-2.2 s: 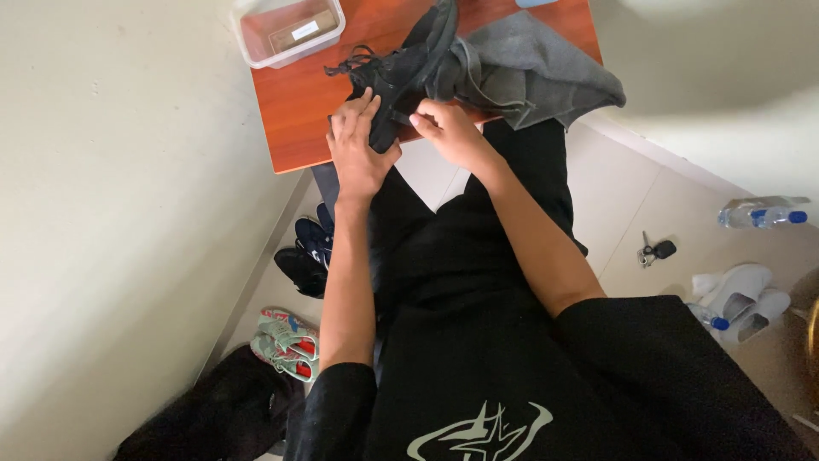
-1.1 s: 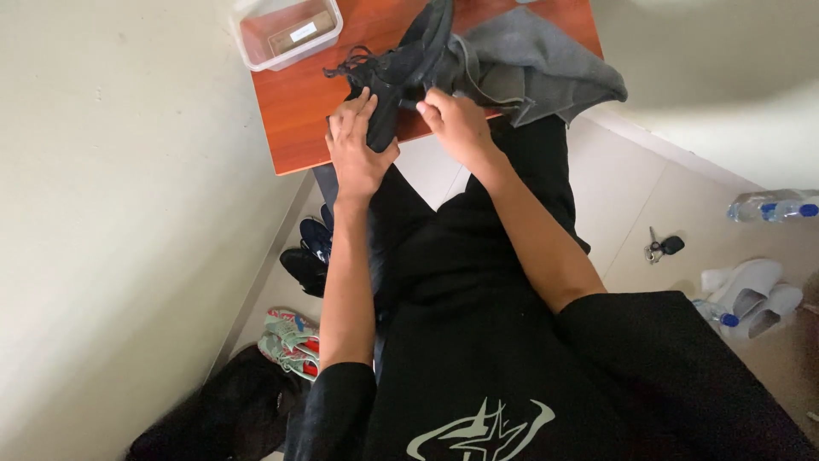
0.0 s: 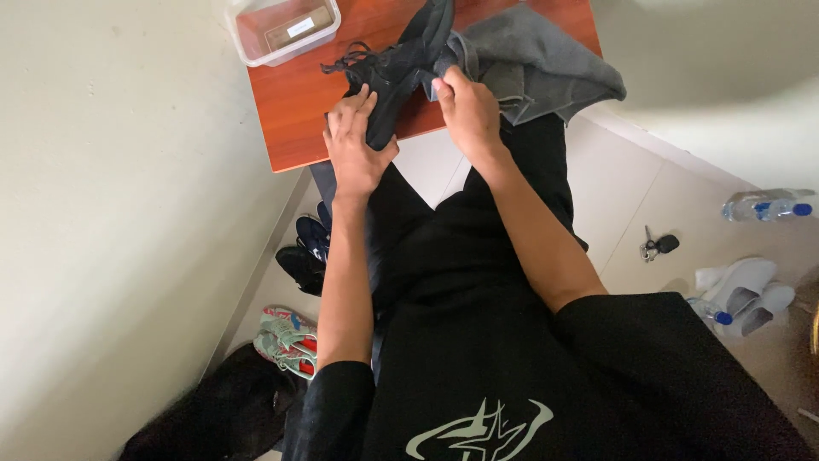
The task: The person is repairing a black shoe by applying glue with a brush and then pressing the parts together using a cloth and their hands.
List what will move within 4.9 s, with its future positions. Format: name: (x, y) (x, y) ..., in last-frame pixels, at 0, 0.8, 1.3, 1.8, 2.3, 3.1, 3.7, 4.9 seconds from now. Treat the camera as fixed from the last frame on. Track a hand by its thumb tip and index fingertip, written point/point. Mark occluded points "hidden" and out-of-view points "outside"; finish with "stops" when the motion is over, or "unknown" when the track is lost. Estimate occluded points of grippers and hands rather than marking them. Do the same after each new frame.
small black brush: (430, 77) (415, 97) (431, 76) (396, 117) (449, 53) (405, 110) (437, 64) (402, 108)
right hand: (439, 84)/(451, 92) (420, 102)/(427, 110) (438, 81)/(447, 93) (406, 122)/(412, 130) (452, 61)/(463, 69) (416, 114)/(428, 124) (444, 72)/(454, 82) (412, 114)/(420, 121)

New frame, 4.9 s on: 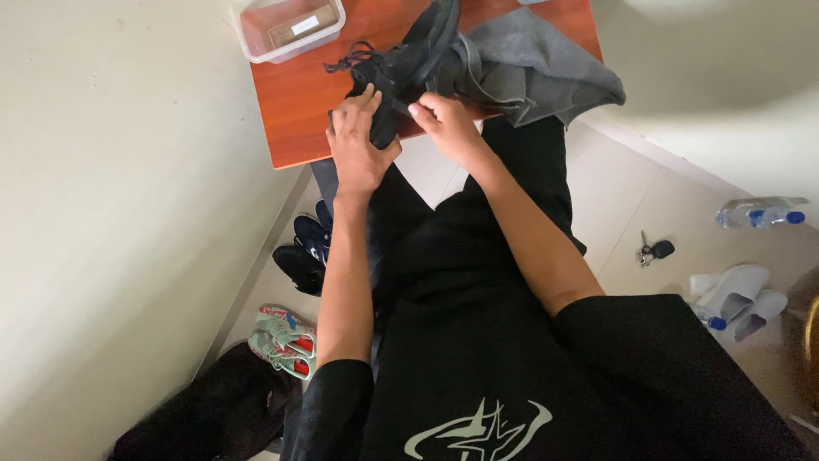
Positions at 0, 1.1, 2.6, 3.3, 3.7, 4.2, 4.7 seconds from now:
small black brush: (404, 106) (408, 113) (410, 102) (422, 86) (453, 58) (417, 95) (417, 96)
right hand: (415, 112)/(422, 119) (419, 117)/(429, 127) (420, 109)/(430, 118) (433, 93)/(439, 101) (454, 68)/(468, 81) (426, 101)/(438, 108) (427, 100)/(434, 106)

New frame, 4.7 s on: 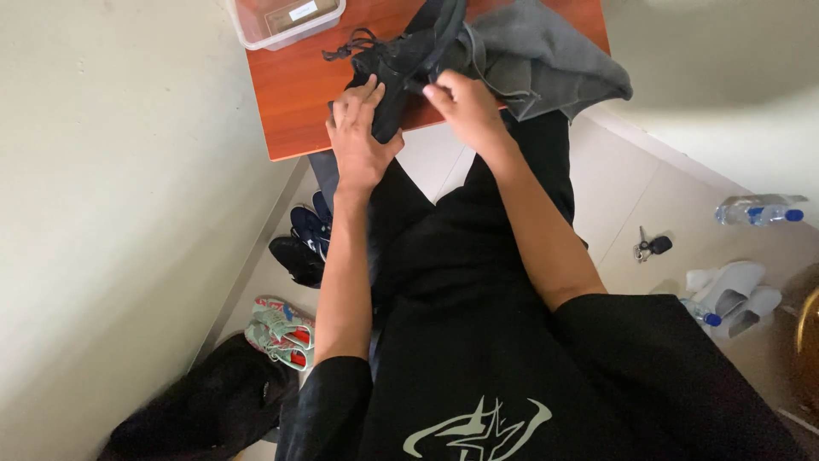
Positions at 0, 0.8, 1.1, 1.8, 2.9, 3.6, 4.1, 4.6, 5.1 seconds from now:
small black brush: (420, 87) (422, 80) (405, 102) (460, 47) (462, 39) (406, 105) (457, 50) (428, 81) (433, 80)
right hand: (430, 92)/(436, 98) (432, 85)/(443, 90) (417, 106)/(428, 113) (463, 57)/(475, 66) (466, 47)/(477, 57) (417, 107)/(425, 115) (460, 61)/(466, 69) (432, 86)/(445, 91) (440, 86)/(448, 102)

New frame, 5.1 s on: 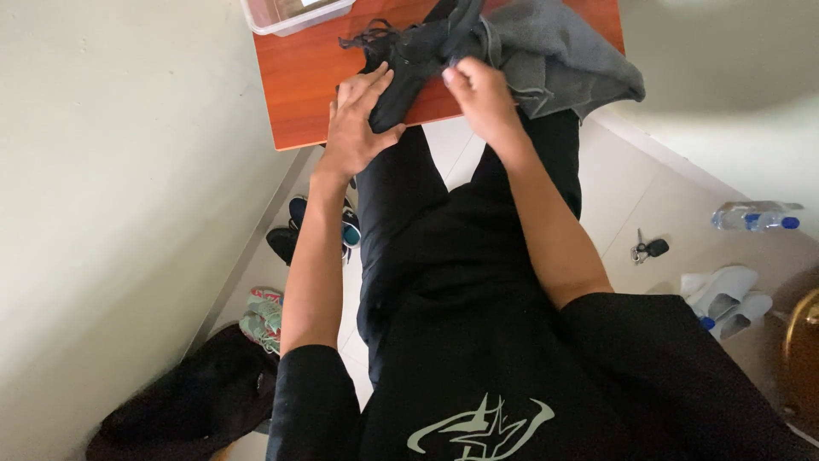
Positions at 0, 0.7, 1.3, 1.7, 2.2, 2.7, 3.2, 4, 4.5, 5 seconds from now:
small black brush: (442, 68) (442, 64) (447, 64) (469, 40) (414, 96) (451, 57) (441, 64) (467, 44) (421, 91) (436, 67)
left hand: (402, 134)/(392, 72) (401, 133)/(394, 73) (400, 136)/(394, 73) (401, 136)/(396, 73) (397, 131)/(387, 72) (400, 132)/(389, 73) (401, 132)/(389, 74) (401, 133)/(391, 75) (399, 129)/(387, 73) (398, 115)/(378, 66)
right hand: (449, 74)/(457, 91) (449, 70)/(461, 80) (456, 69)/(463, 76) (474, 49)/(484, 62) (425, 101)/(436, 108) (458, 65)/(467, 76) (448, 68)/(459, 79) (470, 54)/(475, 73) (431, 97)/(446, 111) (451, 87)/(433, 79)

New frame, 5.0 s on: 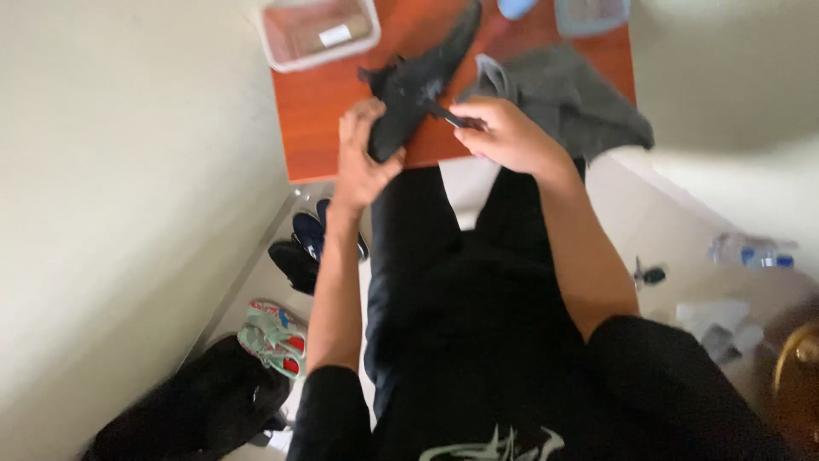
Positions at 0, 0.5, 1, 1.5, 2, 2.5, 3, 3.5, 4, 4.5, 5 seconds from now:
black lace-up shoe: (420, 83) (418, 80) (411, 65) (415, 64) (433, 68) (425, 84) (425, 84) (421, 83) (442, 100) (450, 102) (450, 106)
small black brush: (448, 115) outside (360, 8) outside (355, 28) stops
gray cloth: (569, 100) (569, 100) (569, 100) (569, 100) (569, 100) (591, 118) (580, 111) (575, 102) (577, 91) (576, 97) (568, 99)
left hand: (407, 155)/(387, 107) (400, 132)/(388, 89) (395, 119)/(384, 80) (398, 111)/(385, 76) (428, 109)/(410, 89) (498, 135)/(500, 103) (482, 151)/(476, 120) (401, 156)/(381, 122) (426, 173)/(410, 152) (439, 179)/(425, 163) (442, 183)/(424, 169)
right hand: (463, 135)/(445, 125) (410, 2)/outside outside/(378, 4) outside (504, 35)/(498, 8) (507, 94)/(517, 82) (483, 98)/(492, 90) (482, 69)/(488, 67) (483, 40)/(482, 27) (504, 57)/(490, 36) (482, 90)/(469, 80)

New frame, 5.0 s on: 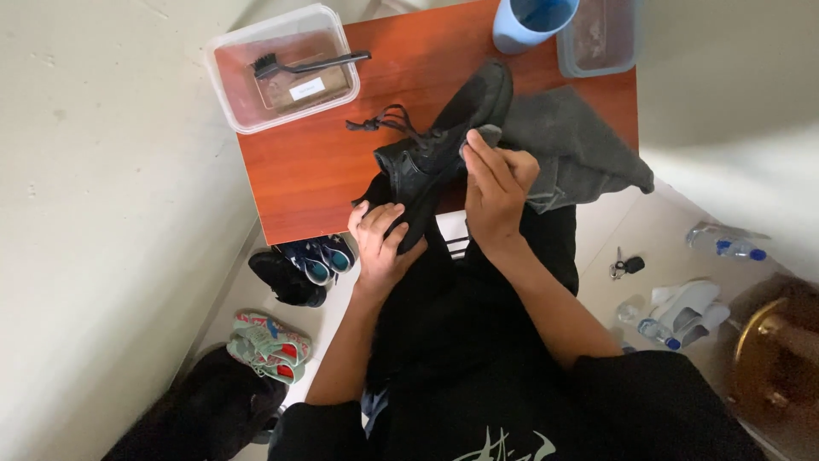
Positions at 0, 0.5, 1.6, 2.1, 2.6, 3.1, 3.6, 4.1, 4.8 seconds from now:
black lace-up shoe: (435, 151) (427, 145) (419, 138) (416, 138) (408, 140) (415, 136) (418, 127) (414, 130) (389, 145)
gray cloth: (568, 149) (560, 147) (547, 154) (539, 163) (553, 159) (548, 158) (529, 153) (580, 142) (550, 131)
left hand: (429, 230)/(408, 223) (411, 220)/(394, 220) (408, 214)/(390, 218) (413, 215)/(379, 216) (408, 214)/(375, 213) (405, 213)/(377, 201) (403, 210)/(384, 186) (384, 210)/(379, 176) (393, 201)/(366, 182)
right hand: (475, 153)/(460, 140) (441, 170)/(431, 164) (420, 209)/(407, 204) (425, 228)/(409, 224) (440, 168)/(428, 153) (443, 200)/(429, 200) (571, 134)/(564, 123) (512, 144)/(501, 132) (339, 54)/(324, 57)

